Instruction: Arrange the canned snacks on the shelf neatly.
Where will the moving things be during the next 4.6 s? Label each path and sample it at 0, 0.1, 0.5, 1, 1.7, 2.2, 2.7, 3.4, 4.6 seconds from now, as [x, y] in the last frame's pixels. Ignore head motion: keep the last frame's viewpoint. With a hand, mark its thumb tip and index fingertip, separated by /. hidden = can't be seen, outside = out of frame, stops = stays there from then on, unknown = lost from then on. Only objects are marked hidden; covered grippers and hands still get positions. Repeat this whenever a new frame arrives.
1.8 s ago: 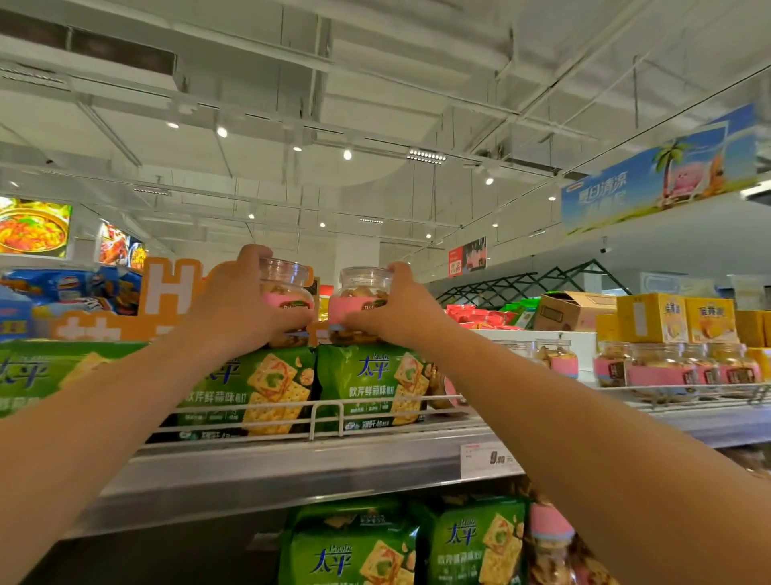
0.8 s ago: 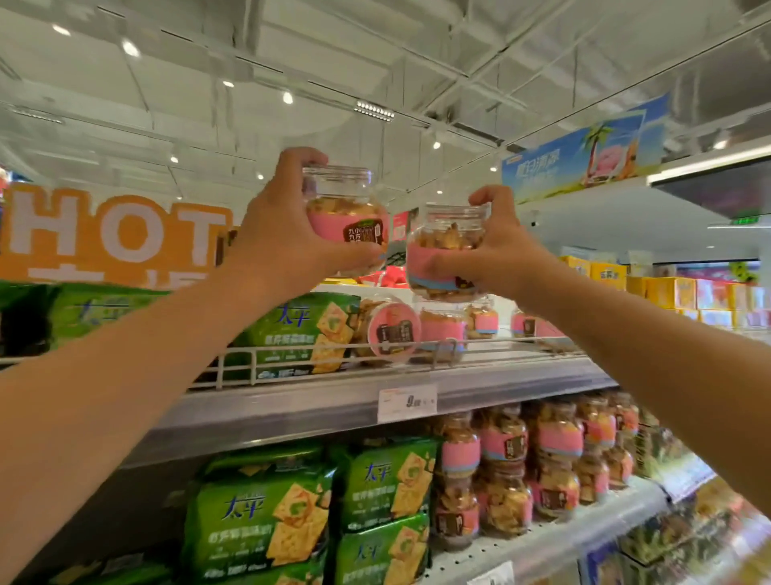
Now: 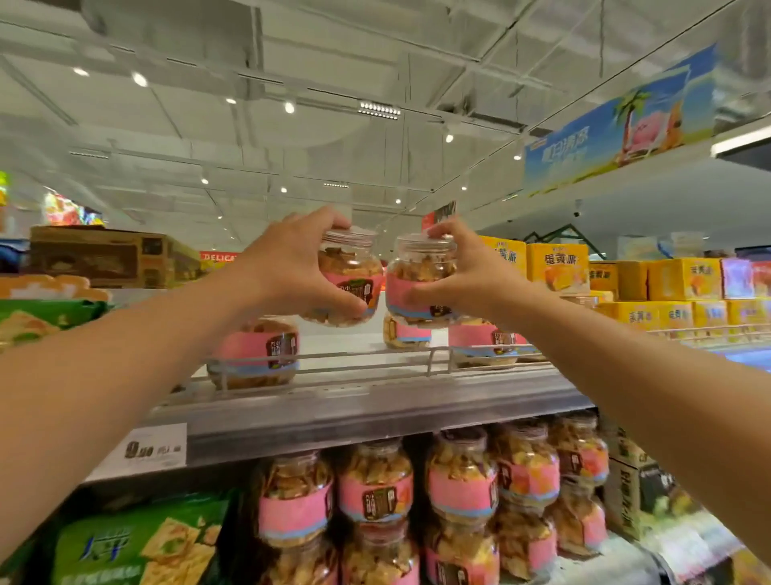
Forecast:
clear cookie jar with pink label: [347, 277] [346, 285] [348, 324] [348, 338] [357, 339] stops
clear cookie jar with pink label: [424, 280] [417, 290] [416, 312] [417, 336] [426, 336] stops
clear cookie jar with pink label: [175, 354] [175, 354] [175, 354] [175, 354] [175, 354] [175, 354] [175, 354] [158, 348] [160, 351]
clear cookie jar with pink label: [253, 352] [253, 352] [253, 352] [253, 352] [253, 352] [253, 352] [253, 352] [256, 342] [268, 343]
left hand: [373, 315]/[357, 226] [372, 320]/[354, 240] [378, 349]/[351, 279] [374, 342]/[353, 293] [387, 338]/[376, 279] [224, 373]/[205, 344] [155, 359]/[170, 328] [173, 330]/[139, 303] [195, 315]/[201, 301]
right hand: [398, 298]/[421, 235] [396, 308]/[415, 247] [393, 325]/[412, 271] [394, 316]/[410, 293] [402, 309]/[403, 299] [282, 369]/[270, 350] [278, 362]/[267, 363] [234, 317]/[240, 298] [218, 315]/[255, 301]

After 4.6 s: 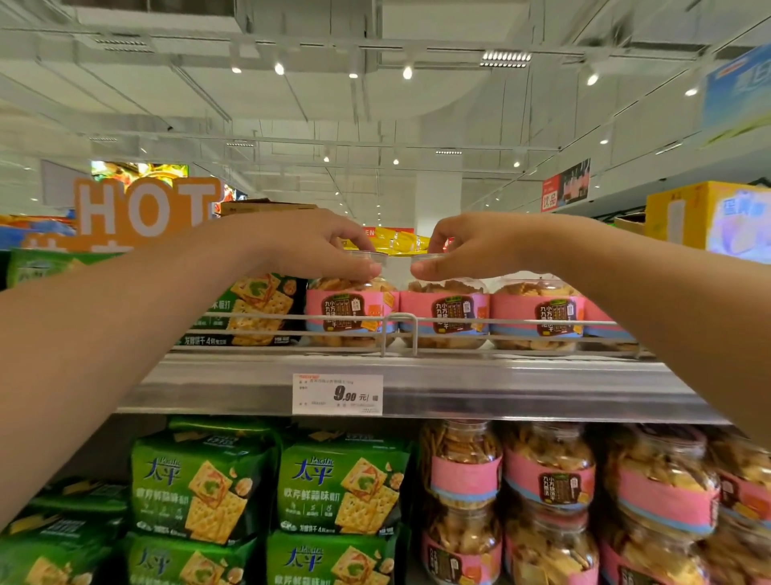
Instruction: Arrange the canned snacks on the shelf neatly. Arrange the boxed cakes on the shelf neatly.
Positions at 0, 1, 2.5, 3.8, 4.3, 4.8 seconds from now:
clear cookie jar with pink label: [351, 304] [540, 182] [565, 210] stops
clear cookie jar with pink label: [445, 304] [655, 189] [633, 210] stops
small yellow custard pie box: [711, 222] [711, 222] [711, 222] [711, 222] [711, 222] [741, 220]
left hand: [394, 269]/[382, 259] [589, 130]/[579, 125] [630, 243]/[641, 179] outside outside/[753, 153] [767, 226]/[762, 171]
right hand: [405, 271]/[428, 261] [622, 138]/[630, 146] [683, 192]/[675, 173] outside outside outside

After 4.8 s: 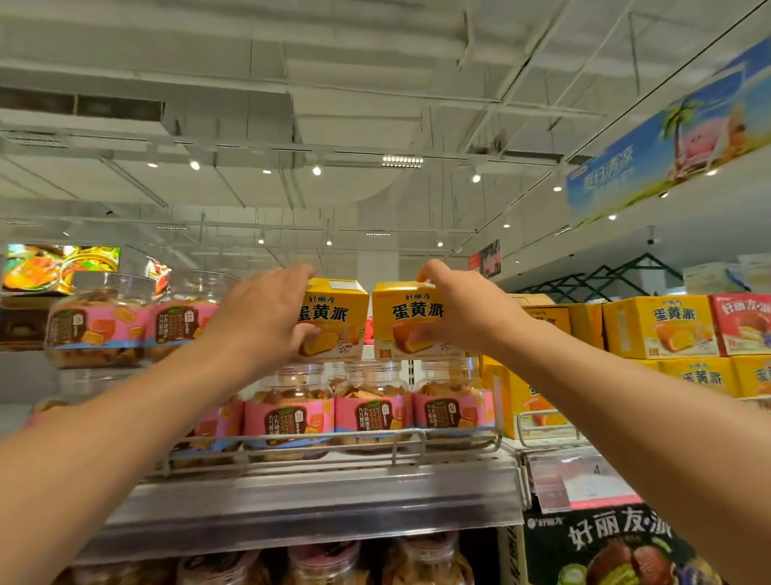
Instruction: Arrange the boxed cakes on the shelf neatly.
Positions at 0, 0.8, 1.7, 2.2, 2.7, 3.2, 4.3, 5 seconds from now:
small yellow custard pie box: [325, 320] [502, 307] [509, 324] [523, 329] [528, 327] [521, 327] [521, 327] hidden
small yellow custard pie box: [418, 320] [633, 312] [609, 308] [597, 326] [601, 325] [609, 327] stops
left hand: [322, 327]/[312, 278] [478, 311]/[481, 264] [515, 324]/[503, 294] [529, 328]/[519, 292] [538, 330]/[523, 288] [621, 354]/[609, 317] outside outside
right hand: [407, 338]/[417, 280] [624, 331]/[619, 274] [608, 315]/[595, 275] [592, 329]/[575, 293] [601, 325]/[576, 289] [614, 329]/[598, 277] outside outside

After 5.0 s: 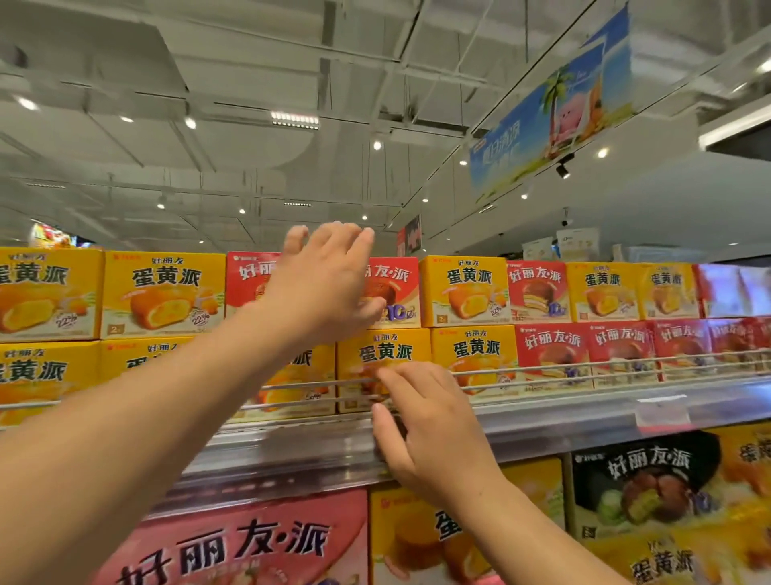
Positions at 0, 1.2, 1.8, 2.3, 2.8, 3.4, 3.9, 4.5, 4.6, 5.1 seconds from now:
small red choco pie box: [379, 292] [557, 343] outside outside [680, 220] [615, 233] [606, 264] [605, 292] [607, 292] [613, 297]
small yellow custard pie box: [601, 291] [601, 291] [601, 291] [613, 288] [589, 232] [560, 263] [559, 285] [554, 288] [548, 289] [558, 314]
left hand: [389, 296]/[372, 227] [558, 372]/[541, 284] [710, 273]/[651, 235] [616, 304]/[606, 261] [593, 241]/[582, 196] [564, 269]/[553, 218] [562, 289]/[550, 241] [557, 295]/[546, 247] [548, 294]/[541, 248] [553, 318]/[559, 272]
right hand: [376, 405]/[377, 375] [589, 369]/[608, 310] outside outside [698, 223]/[697, 179] [622, 227]/[619, 194] [607, 259]/[601, 240] [602, 292]/[597, 278] [603, 294]/[592, 275] [543, 285]/[541, 269]

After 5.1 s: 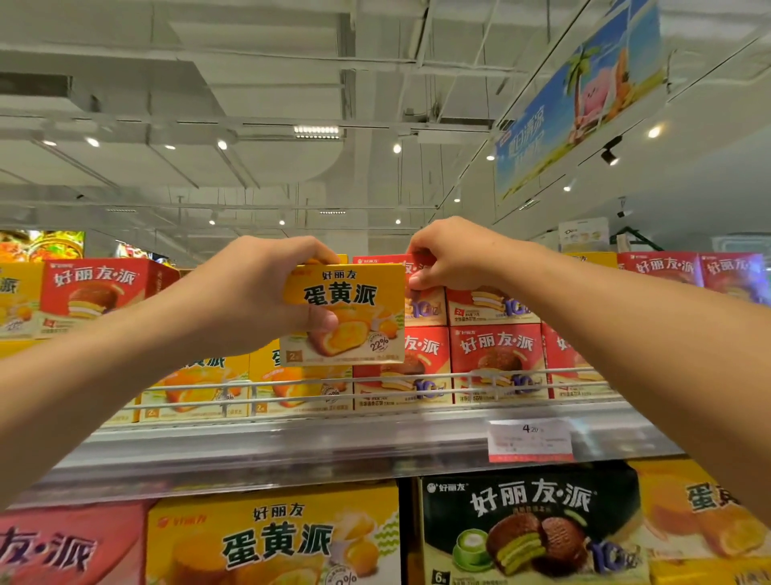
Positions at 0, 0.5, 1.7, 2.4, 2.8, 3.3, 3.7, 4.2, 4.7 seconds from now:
small yellow custard pie box: [345, 314] [358, 326] [550, 305] [613, 196] [596, 240] [573, 285] [665, 287] [598, 282] [493, 260]
small yellow custard pie box: [590, 261] hidden [627, 286] outside outside outside outside outside outside
left hand: [338, 319]/[345, 265] [354, 331]/[361, 273] [541, 316]/[539, 254] [609, 206]/[593, 163] [591, 247]/[583, 213] [578, 292]/[555, 250] outside/[739, 331] [591, 287]/[579, 246] [477, 259]/[486, 209]
right hand: [405, 282]/[415, 263] [419, 264]/[423, 227] [584, 297]/[576, 238] outside/[735, 311] outside/[756, 346] outside/[725, 358] outside/[699, 345] outside/[725, 325] [740, 530]/[570, 368]

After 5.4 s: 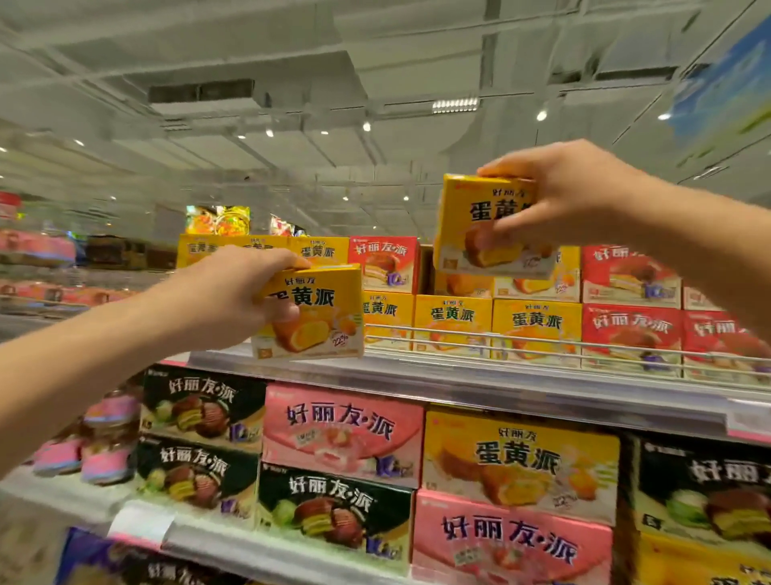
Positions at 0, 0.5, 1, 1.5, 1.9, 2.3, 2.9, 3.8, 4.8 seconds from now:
small yellow custard pie box: [308, 311] [312, 297] [314, 288] [309, 293] [303, 293] [301, 291] [321, 200] [374, 238] [453, 270]
small yellow custard pie box: [498, 227] [440, 219] [432, 259] stops
small red choco pie box: [382, 264] [382, 264] [382, 264] [382, 264] [379, 264] [374, 259] [372, 335] [411, 361] [455, 377]
left hand: [295, 310]/[311, 262] [301, 291]/[320, 253] [303, 284]/[321, 251] [299, 289]/[318, 256] [292, 292]/[311, 257] [292, 292]/[311, 256] [318, 200]/[324, 182] [373, 233]/[381, 215] [441, 253]/[444, 247]
right hand: [479, 243]/[471, 193] [432, 231]/[438, 195] [434, 267]/[449, 253] [418, 269]/[433, 229] [368, 279]/[388, 237] [368, 274]/[376, 227] [363, 350]/[370, 295] [399, 380]/[407, 319] [444, 397]/[444, 329]

